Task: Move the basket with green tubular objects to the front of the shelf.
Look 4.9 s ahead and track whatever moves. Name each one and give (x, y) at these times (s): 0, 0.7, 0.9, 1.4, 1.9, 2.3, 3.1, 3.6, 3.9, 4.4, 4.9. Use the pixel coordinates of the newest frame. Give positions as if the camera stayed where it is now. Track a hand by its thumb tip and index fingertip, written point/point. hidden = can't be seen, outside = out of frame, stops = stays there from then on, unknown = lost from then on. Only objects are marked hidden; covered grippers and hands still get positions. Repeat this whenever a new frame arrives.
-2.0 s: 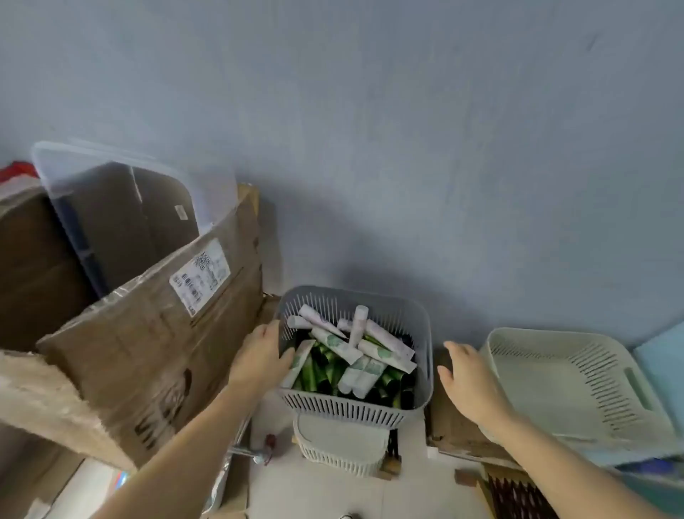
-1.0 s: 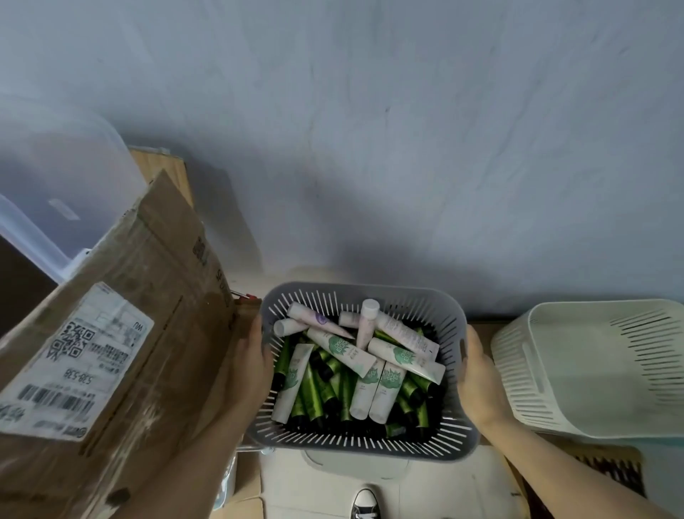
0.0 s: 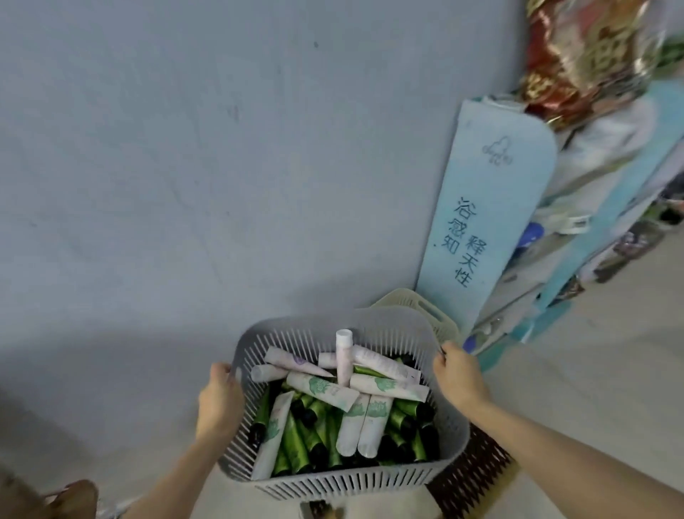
gray slotted plastic basket: (344, 403) outside outside outside outside outside outside outside outside outside outside
left hand: (230, 372)/(234, 375) (569, 347)/(556, 343) outside/(681, 344) outside outside outside outside outside outside outside outside
right hand: (439, 352)/(443, 365) outside outside outside outside outside unknown

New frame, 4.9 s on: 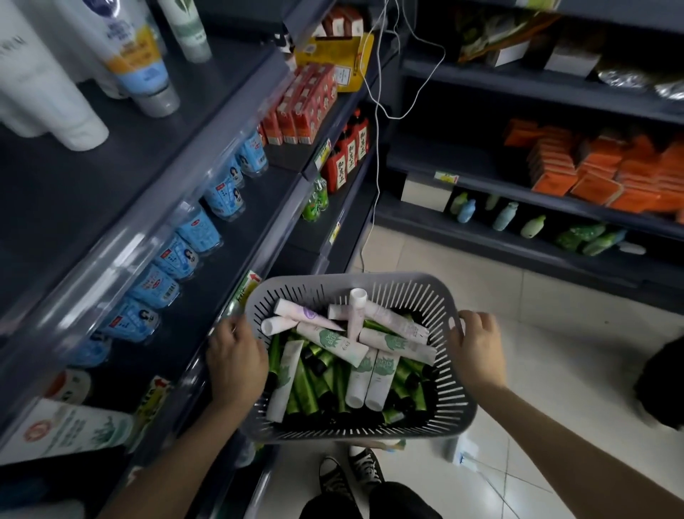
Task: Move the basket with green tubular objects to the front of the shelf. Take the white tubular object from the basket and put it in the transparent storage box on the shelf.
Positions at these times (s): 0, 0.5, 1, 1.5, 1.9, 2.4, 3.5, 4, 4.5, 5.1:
white tube with green label: (360, 378) (360, 378) (347, 397) (283, 304) (127, 220) outside hidden hidden hidden hidden
white tube with green label: (382, 380) (382, 380) (373, 391) (313, 297) (170, 196) outside outside stops
white tube with green label: (332, 342) (332, 342) (332, 342) (332, 342) (332, 342) (332, 342) (332, 342) (332, 342) (332, 342) (322, 358)
white tube with green label: (398, 346) (398, 346) (398, 346) (398, 346) (398, 346) (398, 346) (398, 346) (398, 346) (398, 346) (376, 344)
left hand: (258, 347)/(244, 325) (356, 364)/(346, 380) (353, 398)/(348, 394) (279, 352)/(276, 307) (69, 277)/(25, 216) unknown
right hand: (456, 328)/(458, 323) (386, 381)/(386, 389) (364, 393)/(363, 394) (300, 347)/(289, 316) (93, 258)/(67, 220) unknown

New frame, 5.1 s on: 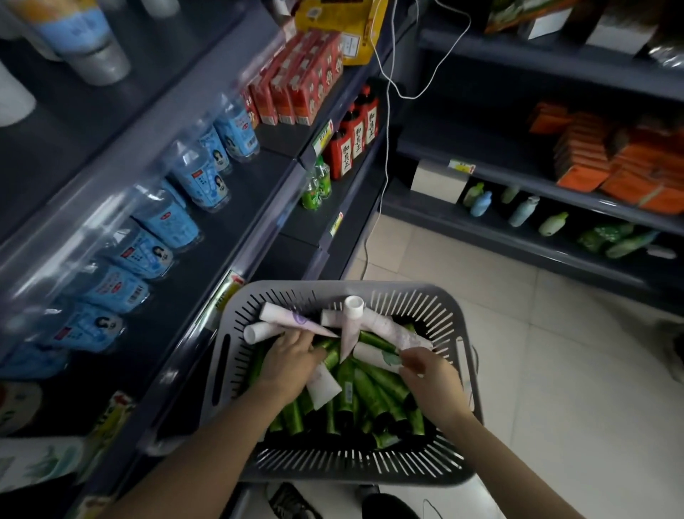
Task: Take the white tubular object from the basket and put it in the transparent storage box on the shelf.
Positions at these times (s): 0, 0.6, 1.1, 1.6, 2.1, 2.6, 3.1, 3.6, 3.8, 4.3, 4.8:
white tube with green label: (318, 380) (291, 352) (236, 297) outside hidden outside outside outside outside hidden hidden
white tube with green label: (381, 358) (385, 369) (330, 318) outside outside outside outside outside outside outside outside
left hand: (304, 384)/(314, 364) (307, 368)/(288, 364) (261, 298)/(232, 305) outside unknown
right hand: (403, 367)/(399, 350) (421, 378)/(409, 368) (334, 301)/(343, 306) outside unknown

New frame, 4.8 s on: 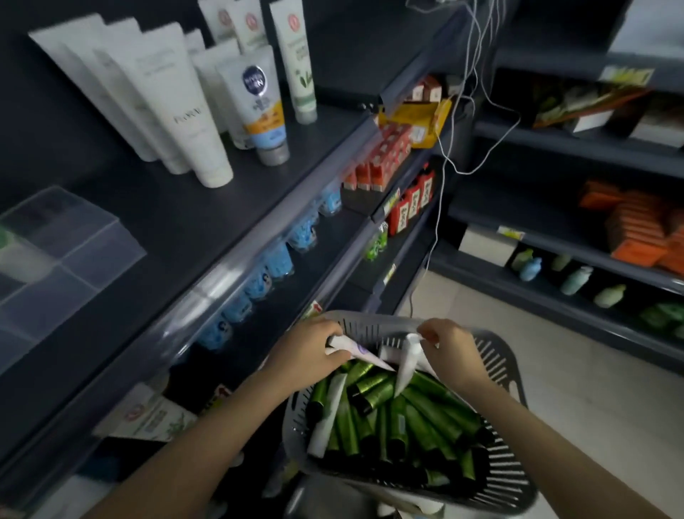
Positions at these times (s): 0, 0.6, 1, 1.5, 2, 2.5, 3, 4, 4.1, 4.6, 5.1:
pale tube with purple label: (360, 352) (379, 360) (373, 369) (358, 377) (349, 320) (181, 244) outside outside outside stops
pale tube with purple label: (407, 363) (407, 363) (411, 366) (421, 404) (405, 369) (253, 253) outside outside outside stops
left hand: (348, 351)/(342, 335) (354, 356)/(368, 347) (356, 359)/(366, 349) (349, 398)/(347, 367) (355, 332)/(343, 334) (203, 250)/(176, 239) outside outside outside (97, 350)/(19, 312) (326, 372)/(319, 369)
right hand: (429, 341)/(422, 341) (425, 353)/(427, 335) (411, 346)/(425, 342) (430, 413)/(440, 414) (404, 382)/(395, 376) (229, 290)/(229, 268) outside outside outside (169, 312)/(165, 279) (381, 364)/(383, 349)

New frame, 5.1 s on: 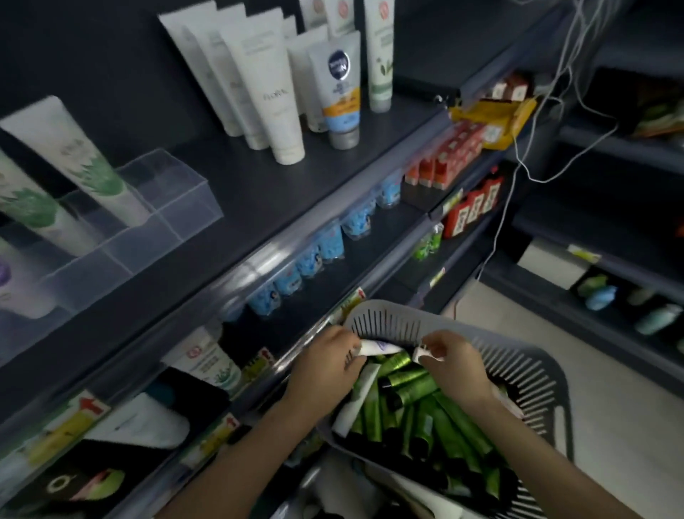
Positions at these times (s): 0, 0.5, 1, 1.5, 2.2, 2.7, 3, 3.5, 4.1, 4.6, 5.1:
white tube with green label: (356, 399) (369, 387) (378, 378) (386, 385) (368, 309) (102, 172) outside (59, 91) (104, 129) stops
pale tube with purple label: hidden (473, 378) (475, 382) (472, 383) (430, 290) (280, 183) (174, 144) (162, 136) (195, 137) (146, 124) (24, 218)
left hand: (364, 351)/(358, 347) (380, 382)/(379, 361) (371, 387)/(371, 368) (387, 398)/(383, 377) (382, 292)/(373, 276) (131, 147)/(91, 117) outside (89, 71)/(41, 44) (127, 104)/(89, 78) (99, 87)/(71, 56) outside
right hand: (419, 356)/(423, 342) (485, 402)/(483, 391) (499, 411)/(498, 395) (497, 411)/(494, 398) (436, 259)/(438, 265) (280, 136)/(280, 136) (169, 96)/(183, 104) (151, 86)/(152, 86) (191, 87)/(196, 89) (144, 74)/(145, 72) outside

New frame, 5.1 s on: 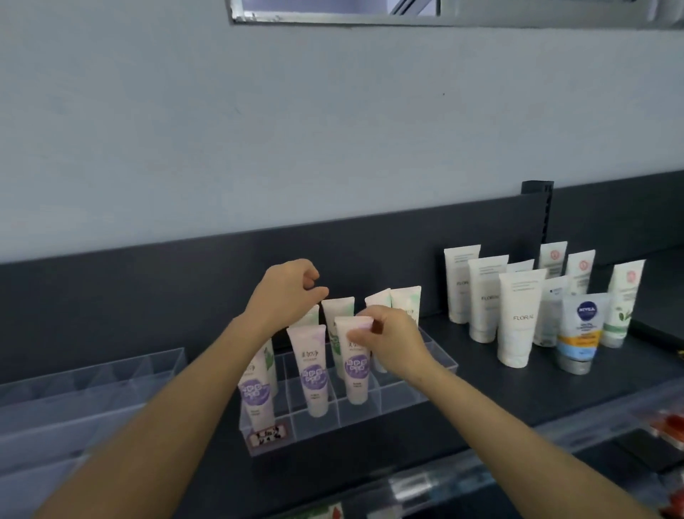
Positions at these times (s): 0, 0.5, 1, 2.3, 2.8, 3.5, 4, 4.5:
pale tube with purple label: outside outside outside outside outside (583, 495) (466, 361) (401, 336)
pale tube with purple label: outside outside outside outside outside outside (563, 411) (463, 320)
left hand: (327, 286)/(318, 274) (363, 314)/(358, 295) (573, 474)/(555, 446) outside outside (620, 511)/(590, 495) (491, 344)/(479, 324) (415, 314)/(406, 295)
right hand: (350, 331)/(353, 326) (376, 349)/(381, 315) (566, 488)/(566, 469) outside outside outside (568, 444)/(535, 410) (441, 340)/(454, 321)

